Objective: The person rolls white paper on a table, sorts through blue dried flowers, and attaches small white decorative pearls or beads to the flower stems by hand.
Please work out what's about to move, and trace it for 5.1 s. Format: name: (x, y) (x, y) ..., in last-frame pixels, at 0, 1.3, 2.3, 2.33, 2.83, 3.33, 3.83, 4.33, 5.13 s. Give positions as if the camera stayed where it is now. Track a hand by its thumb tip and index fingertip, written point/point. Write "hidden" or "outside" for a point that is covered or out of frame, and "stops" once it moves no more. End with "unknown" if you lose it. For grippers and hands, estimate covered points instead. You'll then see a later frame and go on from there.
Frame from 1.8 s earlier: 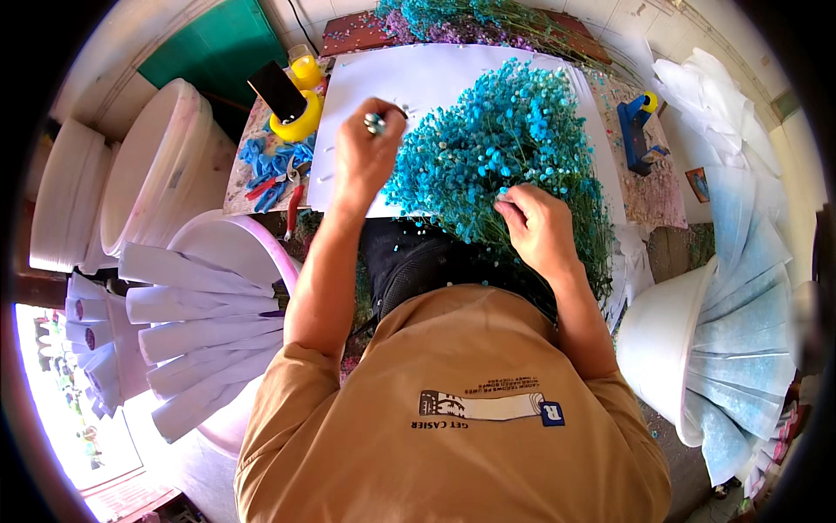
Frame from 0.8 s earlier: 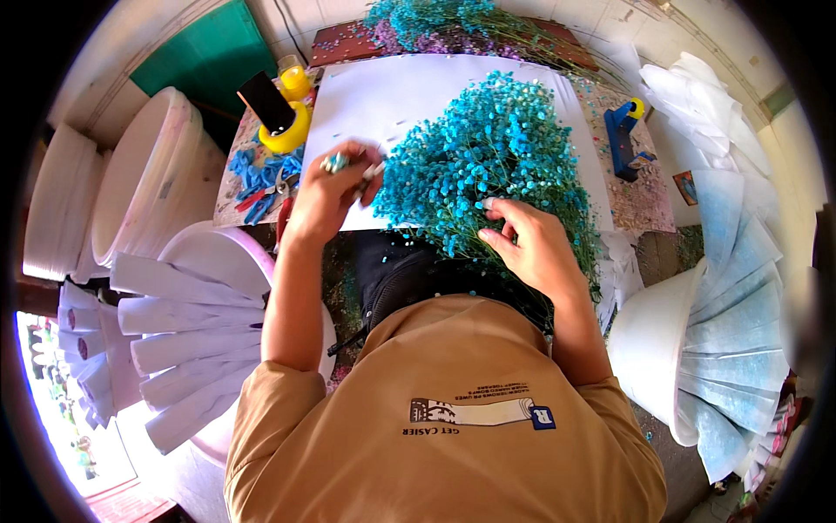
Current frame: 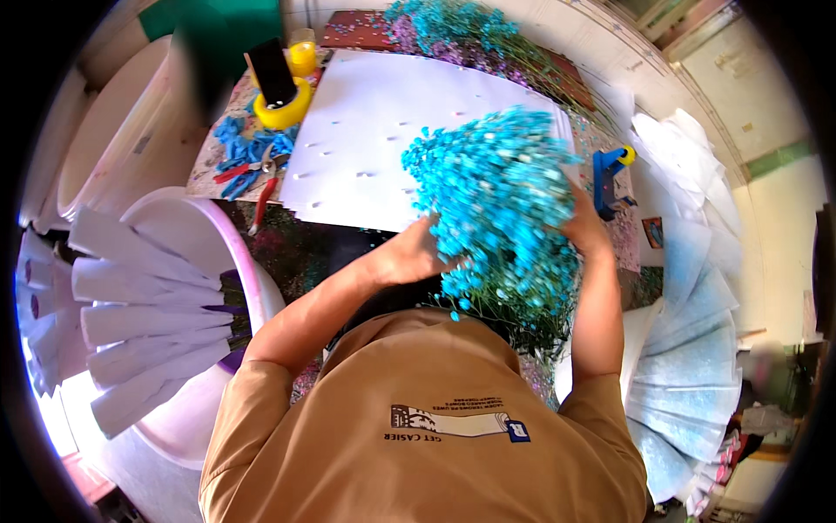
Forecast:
bunch of blue dried flowers: (499, 207) (515, 274) (515, 274) (515, 275) (512, 266) stops
left hand: (468, 269)/(469, 212) (499, 229)/(505, 225) (514, 254)/(516, 245) (514, 254)/(515, 246) (523, 287)/(532, 277) (535, 316)/(542, 302) (528, 346)/(528, 340) (511, 338)/(518, 321) (516, 338)/(519, 337)
right hand: (543, 218)/(549, 168) (552, 297)/(573, 269) (545, 300)/(571, 267) (544, 300)/(570, 267) (551, 304)/(570, 266) (548, 304)/(570, 264) (549, 298)/(566, 261) stops

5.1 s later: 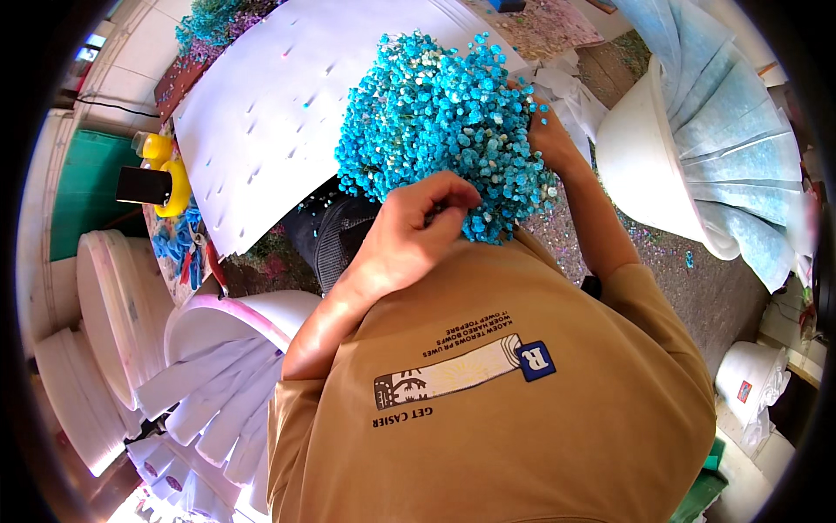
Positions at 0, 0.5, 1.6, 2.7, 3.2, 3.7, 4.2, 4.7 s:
left hand: (468, 216)/(474, 210) (483, 223)/(486, 213) (499, 188)/(492, 172) (500, 138)/(496, 133) (489, 132)/(486, 130) (496, 178)/(494, 162) (499, 145)/(497, 125) (487, 84)/(494, 86)
right hand: (506, 132)/(497, 81) (504, 132)/(497, 79) (495, 129)/(495, 78) (494, 130)/(492, 83) stops

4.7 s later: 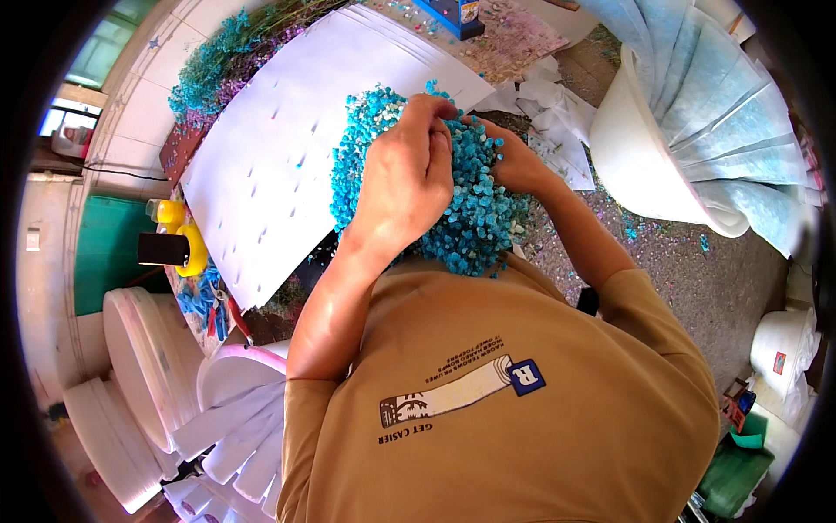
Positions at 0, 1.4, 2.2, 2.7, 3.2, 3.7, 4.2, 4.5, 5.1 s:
bunch of blue dried flowers: (423, 177) (426, 181) (425, 177) (426, 175) (418, 173) (429, 173) (463, 145) (486, 27) (320, 163)
left hand: (441, 131)/(450, 129) (472, 133)/(469, 129) (494, 162)/(494, 160) (489, 176)/(488, 174) (503, 209)/(498, 206) (347, 268)/(345, 260) (400, 216)/(379, 171) (276, 60)/(293, 38) (361, 215)/(353, 188)
right hand: (470, 169)/(455, 121) (479, 169)/(455, 126) (471, 171)/(456, 123) (465, 172)/(454, 122) (463, 173)/(448, 125) (480, 153)/(471, 100) (526, 128)/(527, 99) (560, 35)/(583, 5) (378, 158)/(352, 120)

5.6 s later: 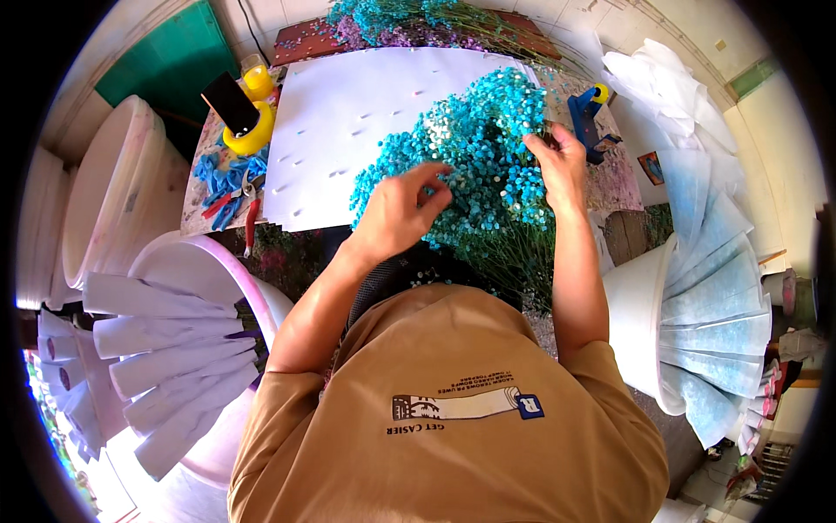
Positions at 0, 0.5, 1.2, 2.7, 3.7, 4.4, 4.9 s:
bunch of blue dried flowers: (470, 167) (490, 168) (490, 163) (476, 174) (480, 176) (491, 177) (488, 175)
small sprig of blue flowers: hidden hidden hidden hidden (504, 209) (488, 190) (486, 216)
left hand: (447, 198)/(448, 171) (456, 165)/(459, 161) (456, 177)/(469, 170) (478, 278)/(497, 273) (497, 218)/(489, 197) (484, 193)/(486, 192) (485, 216)/(486, 212)
right hand: (527, 135)/(530, 128) (522, 144)/(540, 124) (478, 186)/(482, 185) (518, 218)/(520, 209) (501, 225)/(503, 212) (505, 236)/(510, 229) (513, 239)/(519, 234)

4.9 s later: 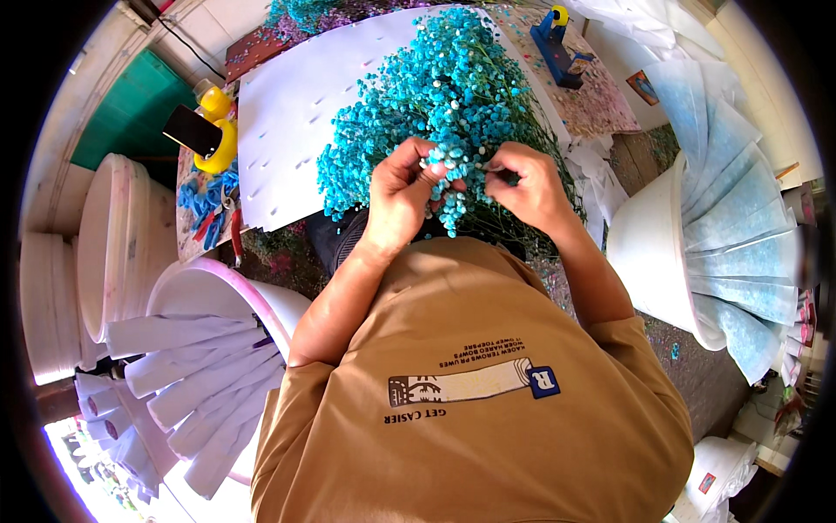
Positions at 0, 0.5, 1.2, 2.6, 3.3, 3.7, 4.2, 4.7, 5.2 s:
bunch of blue dried flowers: (441, 120) (437, 134) (432, 128) (440, 128) (442, 128) (444, 130) (452, 125) (459, 124) (447, 128)
small sprig of blue flowers: (448, 163) (318, 227) hidden hidden hidden hidden hidden hidden hidden
left hand: (446, 164)/(447, 158) (321, 228)/(321, 202) (388, 194)/(386, 174) (415, 173)/(412, 167) (402, 164)/(406, 167) (414, 182)/(411, 174) (471, 161)/(475, 145) (398, 105)/(406, 101) (439, 109)/(432, 101)
right hand: (490, 181)/(496, 175) (479, 170)/(488, 155) (449, 187)/(450, 164) (450, 182)/(446, 165) (446, 193)/(441, 180) (448, 192)/(441, 181) (445, 223)/(437, 200) (442, 244)/(432, 214) (444, 242)/(432, 215)

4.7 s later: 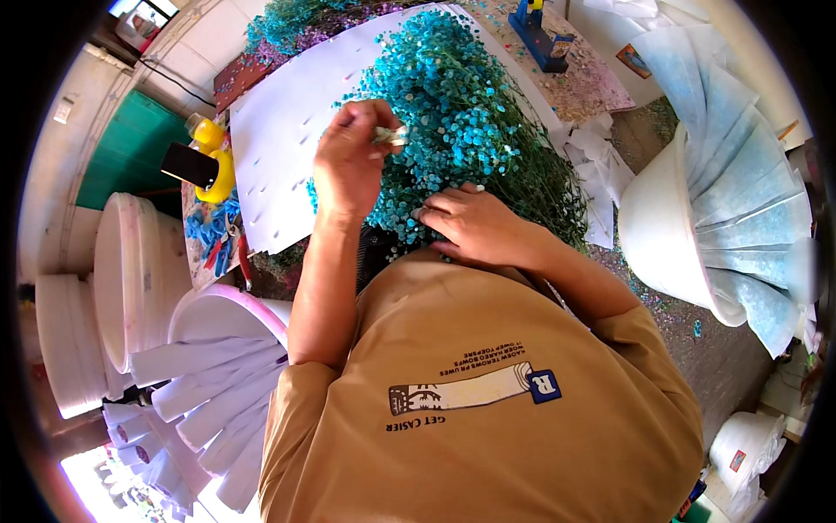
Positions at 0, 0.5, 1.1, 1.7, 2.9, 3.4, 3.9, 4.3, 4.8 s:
bunch of blue dried flowers: (444, 128) (431, 134) (432, 133) (436, 129) (425, 138) (419, 137) (423, 140) (412, 137) (412, 139)
left hand: (375, 120)/(383, 115) (419, 117)/(411, 109) (410, 120)/(420, 123) (428, 133)/(432, 127) (432, 152)/(439, 142) (424, 134)/(424, 119) (417, 87)/(426, 91) (438, 103)/(427, 90) (407, 90)/(410, 92)
right hand: (441, 250)/(427, 222) (443, 248)/(427, 222) (442, 246)/(426, 221) (440, 245)/(429, 222) (463, 86)/(467, 75) (496, 96)/(487, 75) (475, 106)/(473, 93) (461, 114)/(462, 107) (456, 117)/(459, 112)

